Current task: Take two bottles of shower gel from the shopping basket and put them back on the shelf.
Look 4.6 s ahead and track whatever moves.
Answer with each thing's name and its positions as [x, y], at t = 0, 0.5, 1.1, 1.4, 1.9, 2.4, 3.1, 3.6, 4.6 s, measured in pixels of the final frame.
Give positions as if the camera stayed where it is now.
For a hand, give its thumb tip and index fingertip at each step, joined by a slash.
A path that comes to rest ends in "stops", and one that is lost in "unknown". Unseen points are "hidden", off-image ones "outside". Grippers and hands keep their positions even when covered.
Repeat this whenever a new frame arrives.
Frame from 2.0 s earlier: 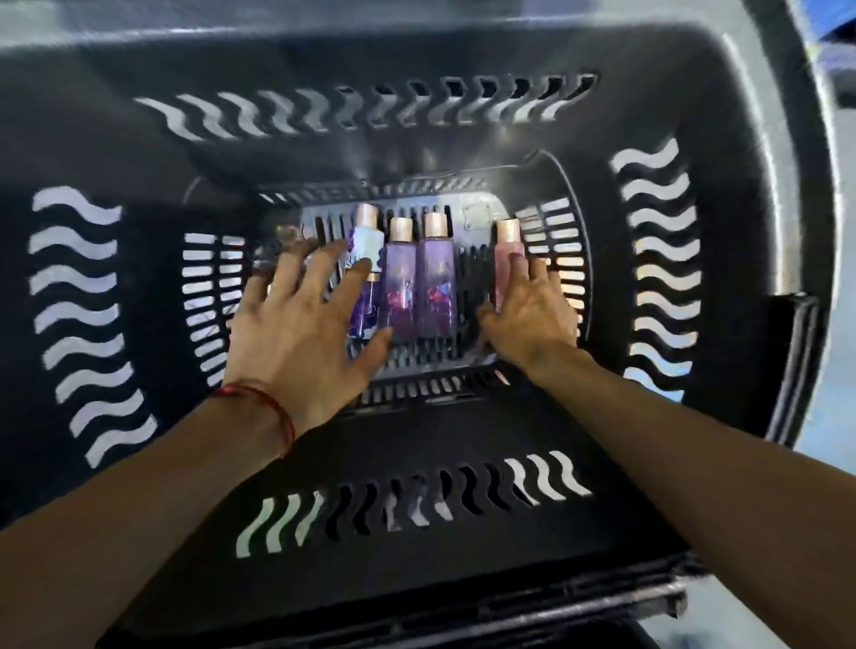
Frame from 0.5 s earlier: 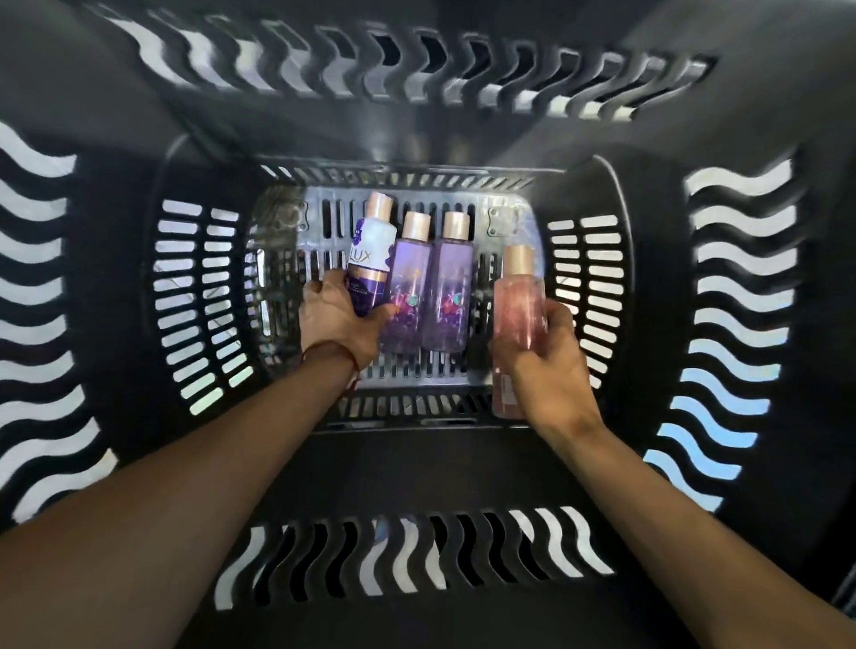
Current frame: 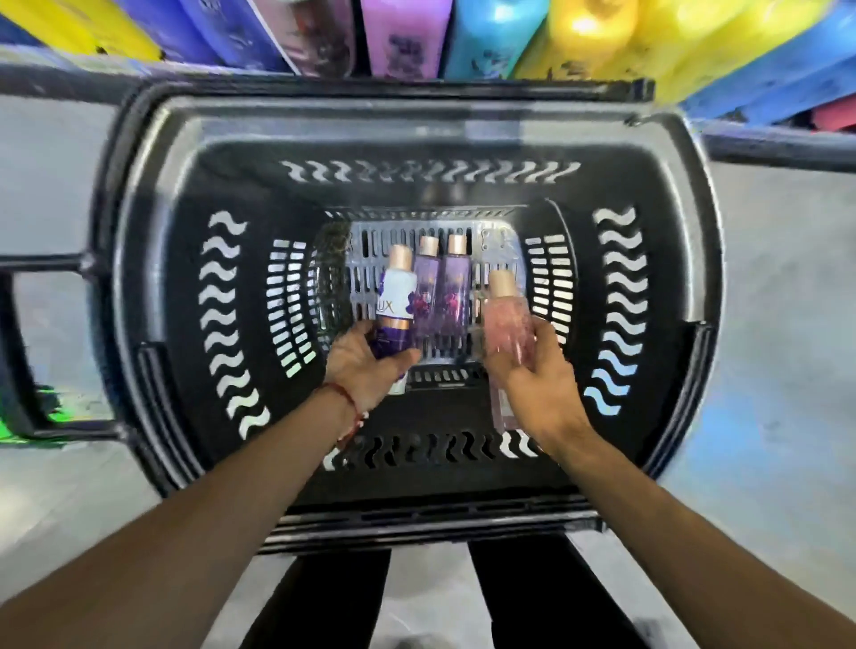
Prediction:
white and purple LUX bottle: [396, 312] [387, 588] hidden hidden hidden hidden hidden hidden hidden
pink LUX bottle: [508, 348] outside hidden hidden hidden hidden hidden hidden hidden
left hand: [419, 357]/[392, 337] outside/[333, 569] unknown
right hand: [491, 347]/[509, 322] outside unknown

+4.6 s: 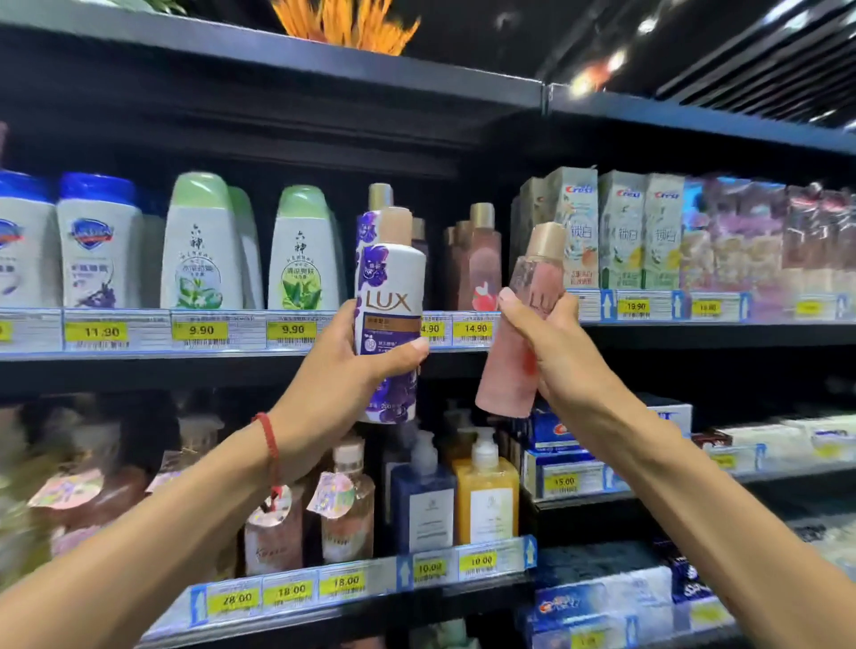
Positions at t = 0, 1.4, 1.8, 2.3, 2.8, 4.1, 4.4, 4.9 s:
white and purple LUX bottle: [389, 318] [370, 287] [368, 288] [327, 271] [344, 212] [383, 218] [381, 217] [391, 247]
pink LUX bottle: [523, 321] [491, 259] stops
left hand: [425, 349]/[408, 325] [403, 309]/[384, 282] [402, 306]/[381, 281] [364, 280]/[351, 271] [380, 234]/[354, 220] [415, 236]/[373, 214] [417, 235]/[371, 215] [418, 271]/[374, 249]
right hand: [491, 298]/[515, 304] [461, 272]/[501, 242] [475, 290]/[505, 244] [420, 374]/[424, 313] [431, 378]/[429, 311] [436, 380]/[450, 310] stops

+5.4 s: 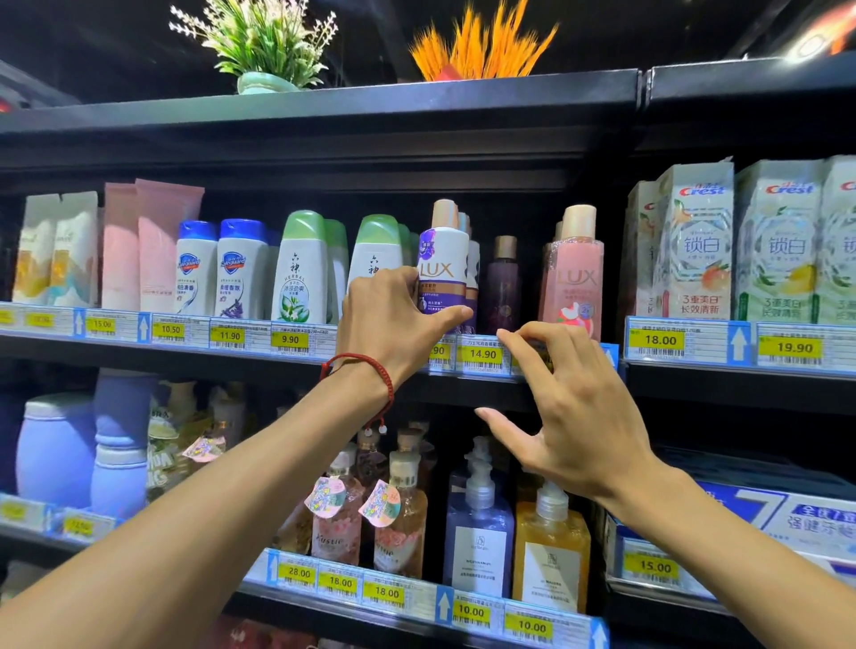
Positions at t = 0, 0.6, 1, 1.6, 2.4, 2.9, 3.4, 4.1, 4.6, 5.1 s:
left hand: [470, 301]/[439, 287] [460, 314]/[428, 278] [423, 483]/[422, 402] outside unknown
right hand: [490, 401]/[519, 330] [493, 402]/[519, 330] [493, 467]/[509, 393] outside outside unknown

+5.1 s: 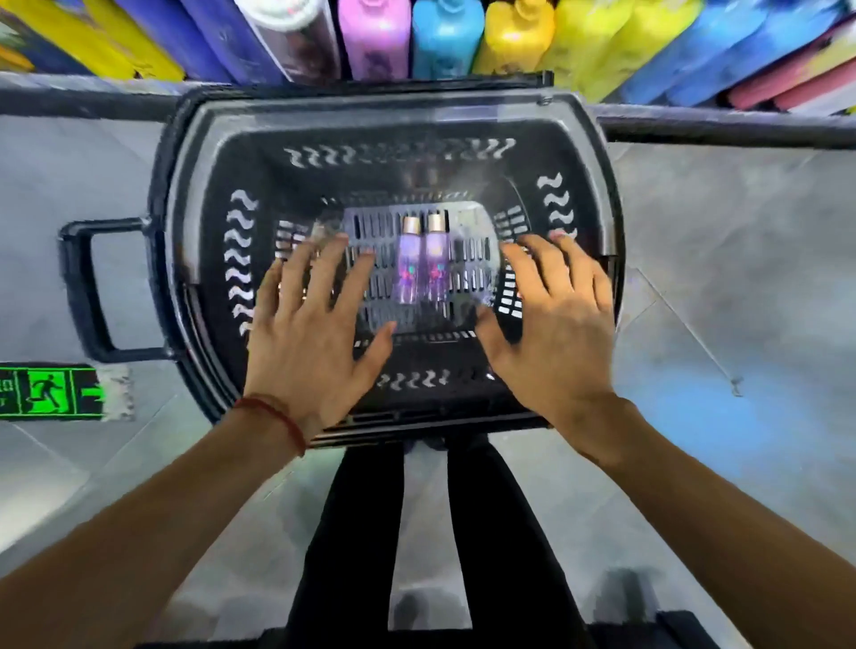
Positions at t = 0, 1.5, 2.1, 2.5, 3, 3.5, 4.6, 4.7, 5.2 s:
translucent lilac LUX bottle: [409, 261] [408, 259] [408, 272] [407, 265] [707, 498] hidden hidden hidden hidden
translucent lilac LUX bottle: [436, 260] [477, 276] [490, 294] [570, 337] outside hidden hidden hidden hidden
left hand: [386, 322]/[357, 257] [422, 283]/[393, 270] [425, 297]/[414, 300] [447, 308]/[412, 312] outside/[676, 603] unknown
right hand: [483, 304]/[507, 248] [467, 278]/[481, 278] [476, 299]/[493, 290] [536, 354]/[562, 335] outside unknown

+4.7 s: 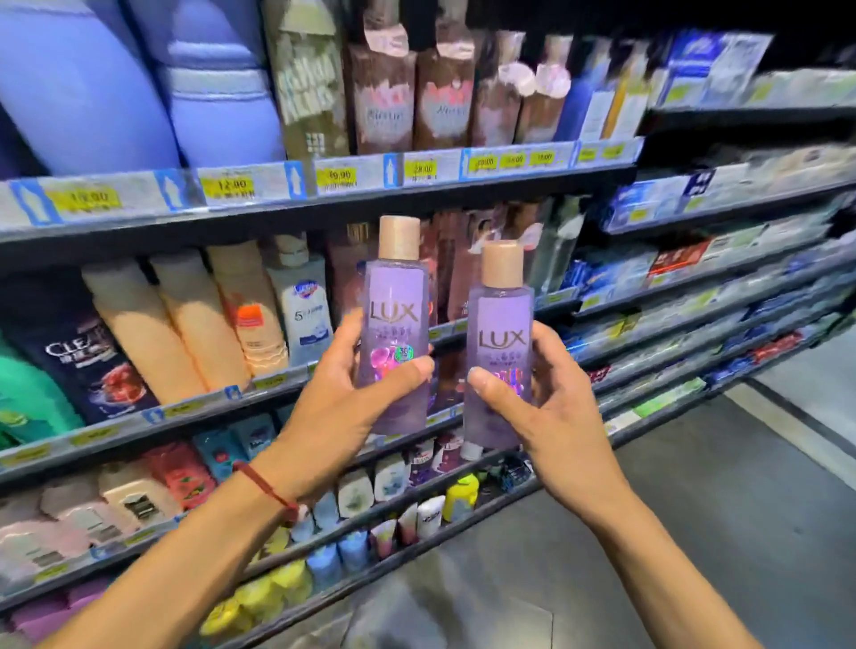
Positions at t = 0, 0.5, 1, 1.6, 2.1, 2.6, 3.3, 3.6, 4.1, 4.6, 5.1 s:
translucent lilac LUX bottle: [396, 327] [557, 147] outside outside outside outside outside outside outside outside outside
translucent lilac LUX bottle: [499, 347] [616, 166] outside outside outside outside outside outside stops
left hand: [438, 372]/[409, 318] [571, 174]/[540, 149] [689, 5]/outside outside outside outside outside outside outside outside outside
right hand: [476, 384]/[488, 338] [619, 177]/[609, 152] outside outside outside outside outside outside outside outside outside

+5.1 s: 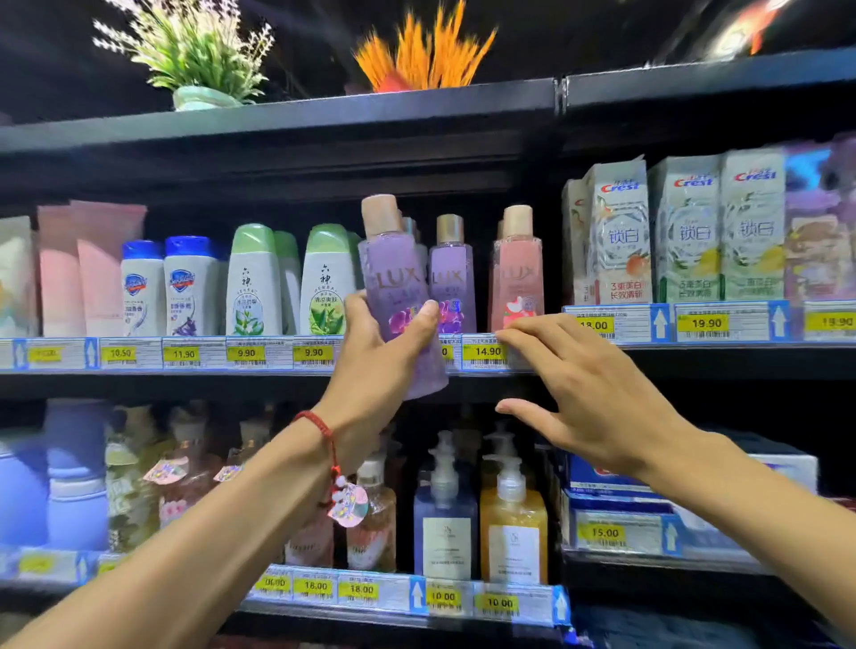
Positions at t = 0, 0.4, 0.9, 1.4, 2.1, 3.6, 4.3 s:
translucent lilac LUX bottle: [401, 297] [435, 237] [440, 261] [455, 272] stops
left hand: [442, 297]/[413, 293] [472, 268]/[452, 243] [472, 295]/[438, 265] [482, 301]/[460, 290] [481, 302]/[441, 294] [361, 315]/[356, 286] [347, 330]/[372, 294]
right hand: [504, 404]/[508, 334] [511, 405]/[514, 331] [511, 402]/[515, 328] [510, 399]/[518, 326] [511, 399]/[520, 326] [435, 336]/[446, 285] [388, 335]/[390, 290]

